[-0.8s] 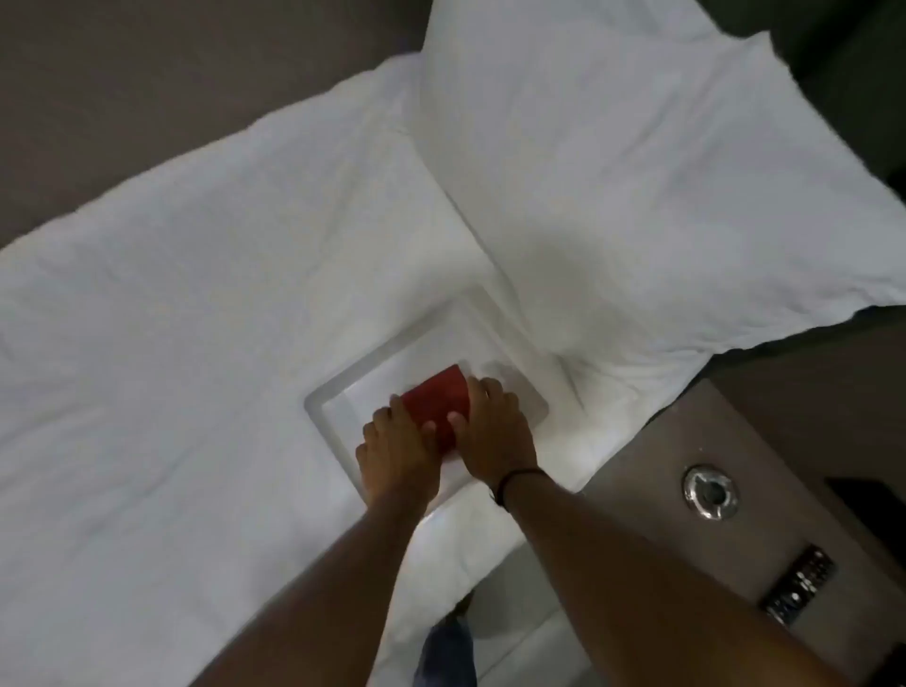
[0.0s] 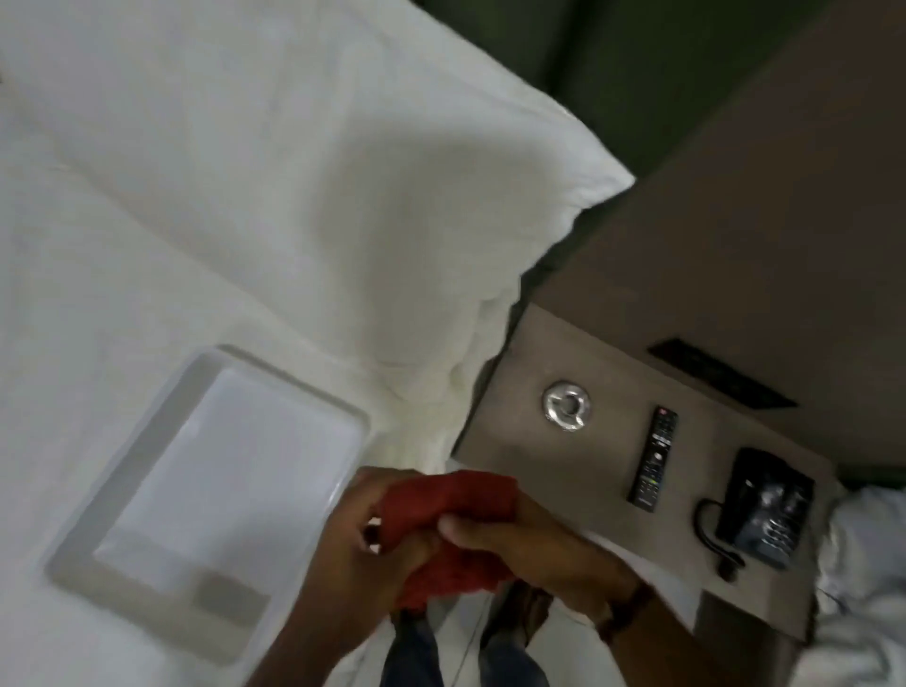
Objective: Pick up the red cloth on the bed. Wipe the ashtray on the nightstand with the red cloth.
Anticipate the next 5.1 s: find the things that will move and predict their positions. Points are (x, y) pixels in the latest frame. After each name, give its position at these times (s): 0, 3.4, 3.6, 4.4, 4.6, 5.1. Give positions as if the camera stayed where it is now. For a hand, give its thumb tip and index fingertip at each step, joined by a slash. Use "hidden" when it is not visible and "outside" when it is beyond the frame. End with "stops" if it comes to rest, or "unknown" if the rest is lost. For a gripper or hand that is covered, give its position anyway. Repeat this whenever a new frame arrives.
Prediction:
red cloth: (449, 530) (636, 397) (616, 427) (605, 428) (597, 428) (616, 435)
round metal ashtray: (566, 407) hidden (588, 408) (569, 411) stops
right hand: (438, 526)/(415, 508) (633, 410)/(630, 387) (611, 436)/(604, 418) (613, 421)/(608, 412) (605, 421)/(598, 413) (621, 430)/(617, 418)

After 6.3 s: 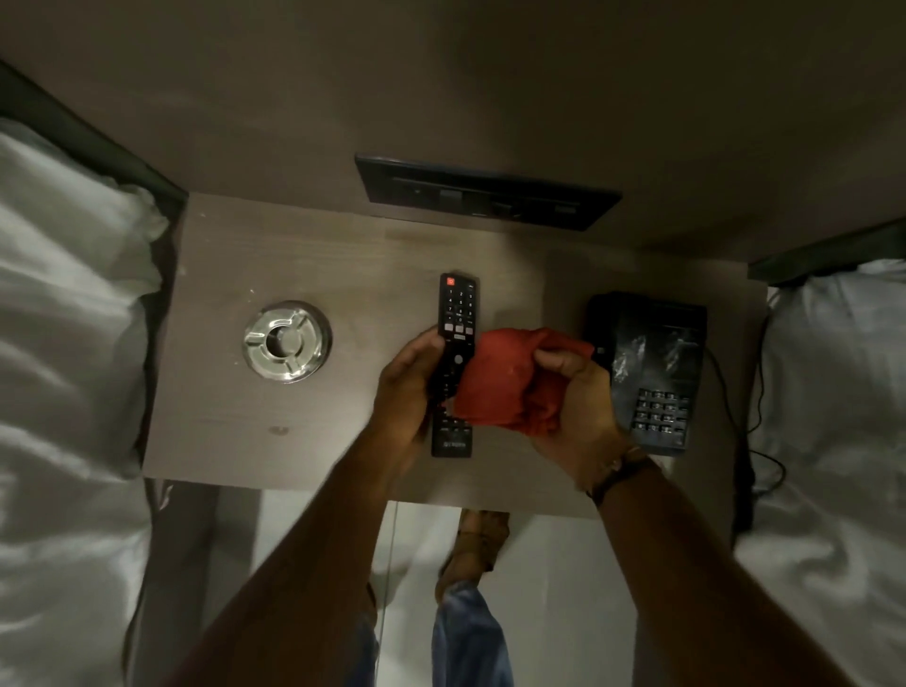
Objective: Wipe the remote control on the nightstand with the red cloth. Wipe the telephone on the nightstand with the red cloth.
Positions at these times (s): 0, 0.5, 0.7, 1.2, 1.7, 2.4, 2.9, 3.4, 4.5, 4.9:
red cloth: (515, 378) (570, 284) (461, 284) (484, 286) (478, 341) (437, 404) (490, 409) (465, 403) (770, 507) (740, 376)
black remote control: (456, 364) (452, 363) (464, 378) (455, 368) (439, 353) (424, 338) (430, 371) (437, 358) stops
left hand: (440, 342)/(451, 332) (427, 339)/(473, 332) (446, 340)/(491, 355) (436, 345)/(473, 348) (410, 328)/(454, 335) (398, 319)/(451, 325) (418, 345)/(443, 346) (422, 339)/(423, 326) (665, 450)/(580, 362) (672, 450)/(591, 370)
right hand: (530, 356)/(506, 344) (565, 271)/(583, 234) (454, 317)/(455, 251) (477, 310)/(477, 251) (464, 360)/(462, 305) (432, 448)/(426, 368) (486, 395)/(490, 376) (466, 385)/(463, 371) (805, 503)/(793, 464) (749, 370)/(742, 343)

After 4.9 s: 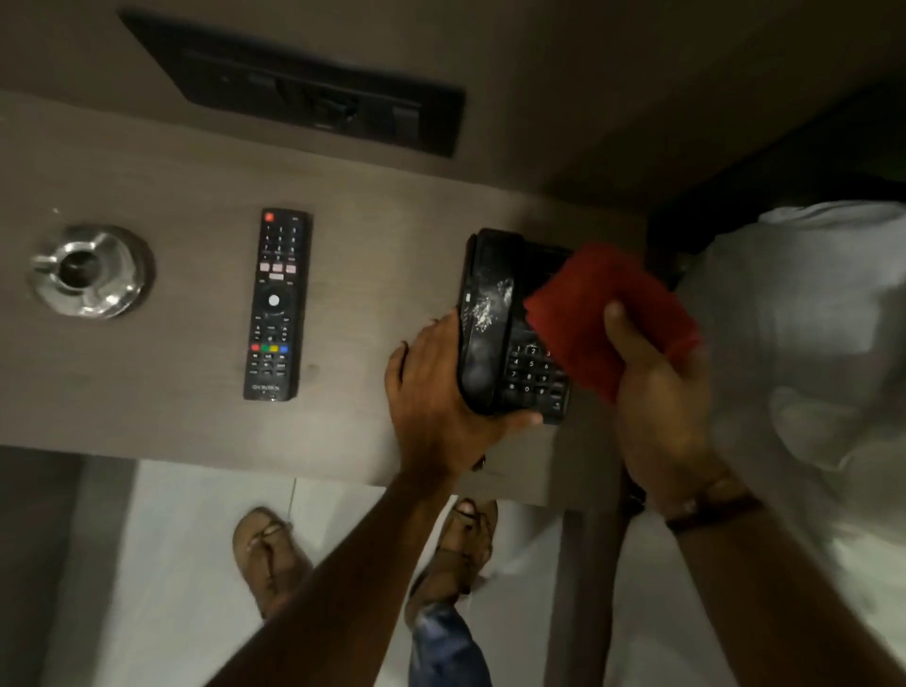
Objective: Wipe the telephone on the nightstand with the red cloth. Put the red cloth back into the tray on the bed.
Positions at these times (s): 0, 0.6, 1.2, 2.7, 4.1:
red cloth: (602, 317) (504, 267) (534, 445) (596, 419) (550, 376)
left hand: (542, 412)/(460, 320) (528, 402)/(456, 323) (517, 382)/(448, 315) (533, 411)/(445, 314) (526, 411)/(447, 317)
right hand: (606, 306)/(609, 280) (489, 326)/(493, 241) (520, 447)/(500, 418) (586, 426)/(577, 396) (515, 420)/(519, 360)

